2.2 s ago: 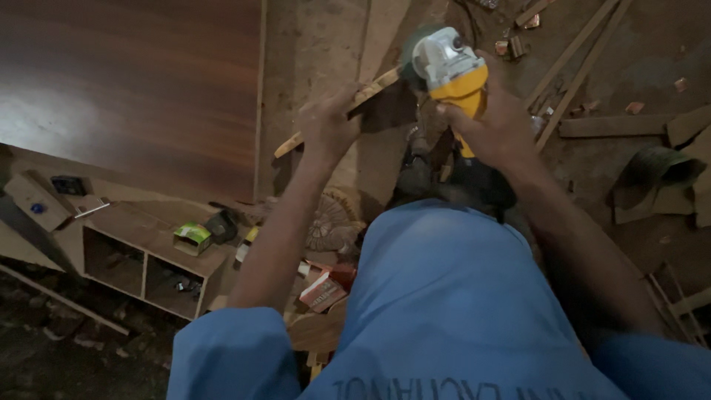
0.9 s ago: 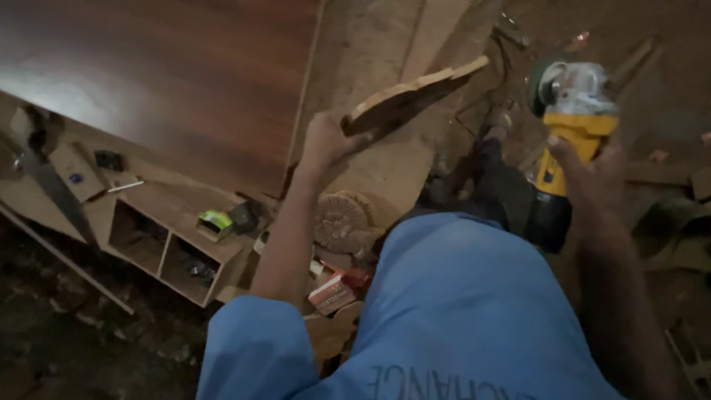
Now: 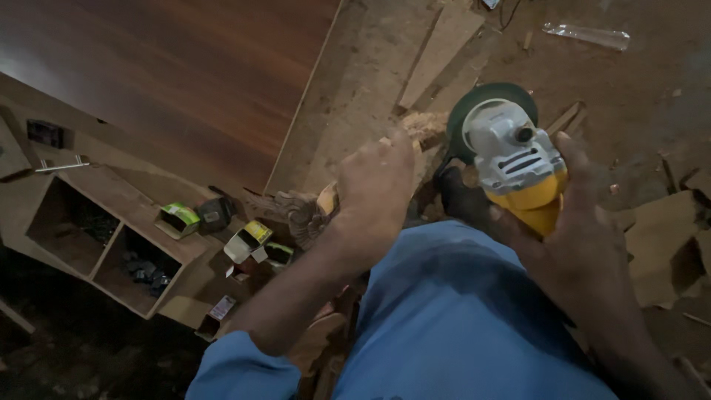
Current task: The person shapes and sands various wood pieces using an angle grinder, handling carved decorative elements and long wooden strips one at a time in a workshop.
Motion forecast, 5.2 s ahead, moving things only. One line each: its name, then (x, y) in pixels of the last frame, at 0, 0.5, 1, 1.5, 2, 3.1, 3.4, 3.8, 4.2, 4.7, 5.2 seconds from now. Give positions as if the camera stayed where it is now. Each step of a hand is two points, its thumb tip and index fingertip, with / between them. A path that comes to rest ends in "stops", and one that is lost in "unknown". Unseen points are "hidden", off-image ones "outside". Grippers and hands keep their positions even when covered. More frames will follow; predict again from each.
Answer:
yellow angle grinder: (527, 187) (487, 186) (477, 184) (496, 170) (494, 173) (504, 170) (513, 166) (526, 163) (486, 163) (478, 161) (510, 157)
carved wing-shaped wood piece: (394, 150) (381, 159) (381, 154) (384, 150) (381, 150) (377, 148) (384, 146) (381, 145) (376, 147) (376, 141) (372, 151)
left hand: (395, 159)/(391, 144) (388, 158)/(386, 153) (388, 161)/(385, 152) (386, 163)/(381, 157) (379, 166)/(380, 158) (373, 162)/(374, 157) (372, 159)/(372, 155) (373, 162)/(372, 156) (370, 164)/(368, 153) (364, 164)/(365, 156) (360, 162)/(355, 156)
right hand: (499, 215)/(567, 138) (465, 214)/(520, 131) (456, 212)/(507, 130) (472, 198)/(525, 118) (475, 203)/(526, 128) (488, 198)/(519, 128) (496, 171)/(517, 117) (518, 147)/(525, 124) (463, 197)/(516, 111) (455, 187)/(490, 112) (496, 145)/(511, 116)

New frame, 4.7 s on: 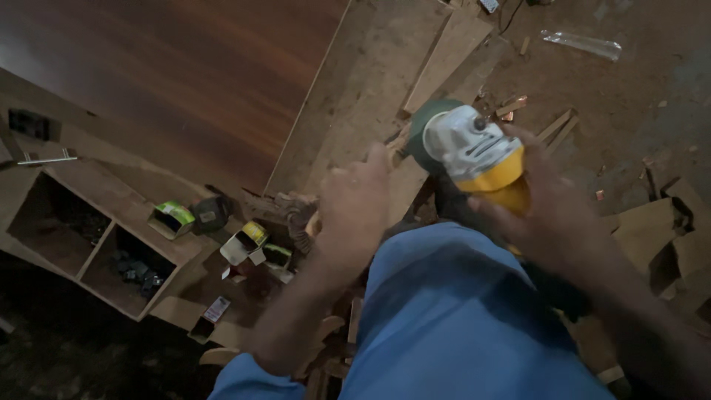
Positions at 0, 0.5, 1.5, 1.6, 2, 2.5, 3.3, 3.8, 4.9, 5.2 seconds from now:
yellow angle grinder: (493, 178) (521, 172) (525, 174) (526, 174) (470, 186) (476, 182) (487, 177) (485, 176) (480, 176) (513, 184)
carved wing-shaped wood piece: (387, 151) (382, 160) (387, 144) (390, 143) (399, 139) stops
left hand: (374, 174)/(375, 166) (369, 171)/(365, 165) (361, 159)/(360, 141) (367, 157)/(363, 142) (378, 149)/(382, 136) (390, 153)/(383, 139) (386, 155)/(385, 136) stops
right hand: (469, 203)/(506, 129) (509, 161)/(522, 131) (514, 169)/(519, 146) (510, 176)/(527, 142) (458, 209)/(485, 146) (464, 191)/(491, 143) (469, 182)/(493, 133) (475, 179)/(494, 140) (472, 182)/(483, 144) (510, 176)/(510, 154)

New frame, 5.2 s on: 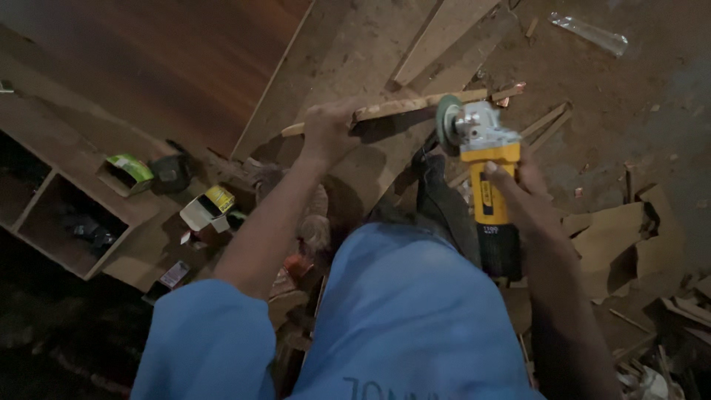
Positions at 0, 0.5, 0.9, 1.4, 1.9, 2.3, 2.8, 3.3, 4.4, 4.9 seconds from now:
yellow angle grinder: (492, 176) (532, 211) (528, 221) (513, 222) (526, 224) (528, 227) (490, 211) (470, 198) (479, 192) (471, 195)
carved wing-shaped wood piece: (384, 109) (390, 110) (380, 73) (362, 96) (357, 99) (388, 134) (381, 129) (376, 128) (373, 128) (367, 130)
left hand: (362, 124)/(365, 106) (391, 132)/(388, 99) (374, 82)/(342, 59) (339, 126)/(321, 73) (320, 116)/(316, 106) (366, 154)/(366, 134) (379, 148)/(376, 145) (374, 155)/(370, 147) (371, 151)/(359, 151) (358, 159)/(354, 154)
right hand: (490, 167)/(494, 143) (512, 214)/(541, 191) (502, 231)/(546, 200) (494, 232)/(539, 205) (501, 234)/(547, 202) (502, 243)/(573, 187) (459, 235)/(541, 162) (442, 225)/(513, 147) (452, 222)/(521, 148) (443, 222)/(508, 143)

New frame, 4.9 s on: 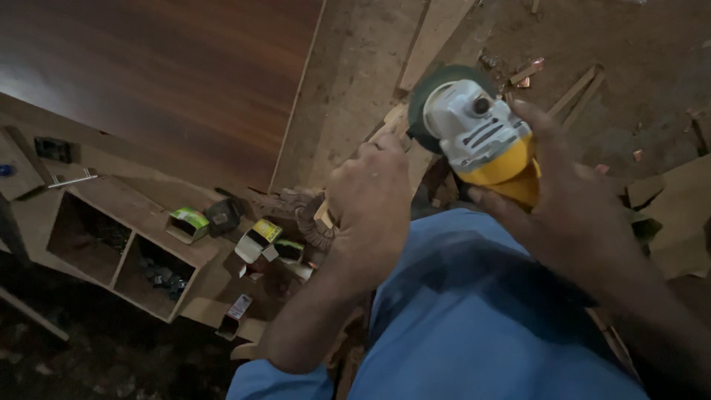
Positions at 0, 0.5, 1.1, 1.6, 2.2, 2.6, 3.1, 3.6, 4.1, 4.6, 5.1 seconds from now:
yellow angle grinder: (500, 167) (526, 157) (482, 166) (531, 153) (520, 154) (523, 150) (498, 158) (543, 149) (481, 158) (517, 142) (475, 149)
carved wing-shaped wood piece: (387, 131) (384, 133) (379, 135) (384, 133) (383, 133) (382, 133) (377, 135) (379, 137) (374, 137) (368, 143) (352, 147)
left hand: (384, 160)/(379, 156) (384, 159)/(378, 154) (379, 161)/(375, 156) (374, 160)/(372, 156) (376, 162)/(372, 154) (375, 161)/(371, 154) (367, 162)/(365, 155) (366, 160)/(364, 156) (367, 160)/(365, 155) (362, 161)/(349, 157) (353, 160)/(335, 156)
right hand: (478, 200)/(524, 109) (499, 182)/(547, 96) (461, 200)/(506, 103) (509, 166)/(555, 93) (496, 175)/(530, 91) (501, 168)/(526, 88) (480, 193)/(511, 110) (527, 136)/(546, 106) (457, 196)/(492, 92) (499, 136)/(509, 99) (459, 176)/(478, 98)

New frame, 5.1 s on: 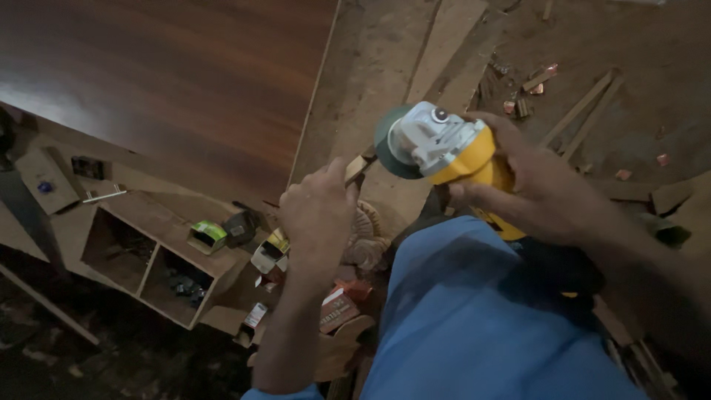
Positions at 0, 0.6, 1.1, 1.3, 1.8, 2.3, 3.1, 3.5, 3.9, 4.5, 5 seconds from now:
yellow angle grinder: (473, 169) (527, 164) (570, 171) (556, 163) (480, 154) (455, 155) (465, 150) (455, 153) (505, 156) (529, 147) (513, 142)
carved wing-shaped wood piece: (358, 167) (353, 152) (399, 130) (404, 137) (399, 140) (391, 144) (394, 143) (398, 143) (400, 136) (408, 134) (411, 133)
left hand: (358, 178)/(341, 175) (342, 177)/(326, 164) (378, 157)/(366, 142) (416, 146)/(405, 125) (409, 143)/(413, 123) (400, 142)/(407, 129) (403, 145)/(406, 136) (405, 145)/(408, 134) (408, 138)/(407, 124) (419, 138)/(413, 122) (417, 140)/(412, 124)
right hand: (458, 196)/(476, 119) (521, 139)/(506, 145) (555, 174)/(574, 135) (533, 184)/(577, 131) (466, 175)/(508, 116) (440, 174)/(473, 118) (447, 171)/(492, 118) (442, 174)/(482, 118) (487, 155)/(504, 133) (510, 167)/(541, 114) (505, 170)/(535, 109)

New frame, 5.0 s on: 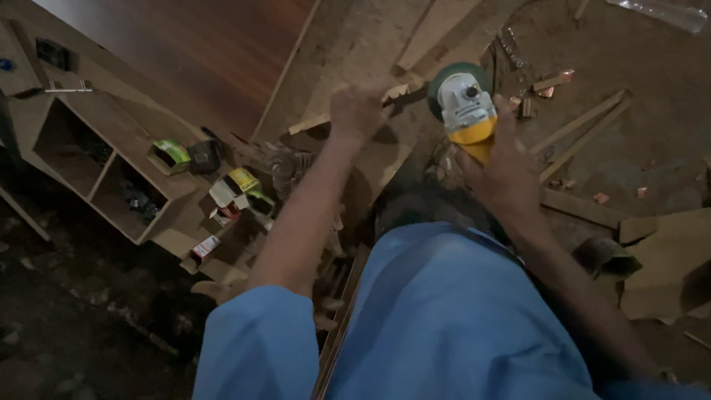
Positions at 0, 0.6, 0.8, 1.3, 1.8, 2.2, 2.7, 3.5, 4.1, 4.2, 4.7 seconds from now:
yellow angle grinder: (472, 129) (450, 111) (480, 110) (468, 117) (476, 108) (494, 97) (475, 109) (484, 107) (503, 98) (516, 104) (568, 144)
carved wing-shaped wood piece: (386, 98) (387, 97) (387, 95) (387, 95) (387, 94) (388, 93) (387, 95) (390, 93) (392, 96) (397, 98) (391, 115)
left hand: (390, 107)/(388, 88) (380, 102)/(388, 86) (392, 103)/(391, 84) (389, 105)/(388, 84) (393, 104)/(385, 86) (396, 103)/(389, 85) (397, 100)/(393, 82) (397, 102)/(384, 90) (396, 98)/(391, 89) (394, 108)/(401, 100) (405, 145)/(412, 125)
right hand: (458, 155)/(502, 100) (438, 140)/(476, 78) (460, 118)/(490, 75) (455, 131)/(488, 80) (463, 116)/(491, 72) (474, 111)/(518, 62) (462, 112)/(484, 78) (465, 109)/(497, 68) (479, 110)/(521, 70) (494, 111)/(539, 76) (558, 146)/(573, 129)

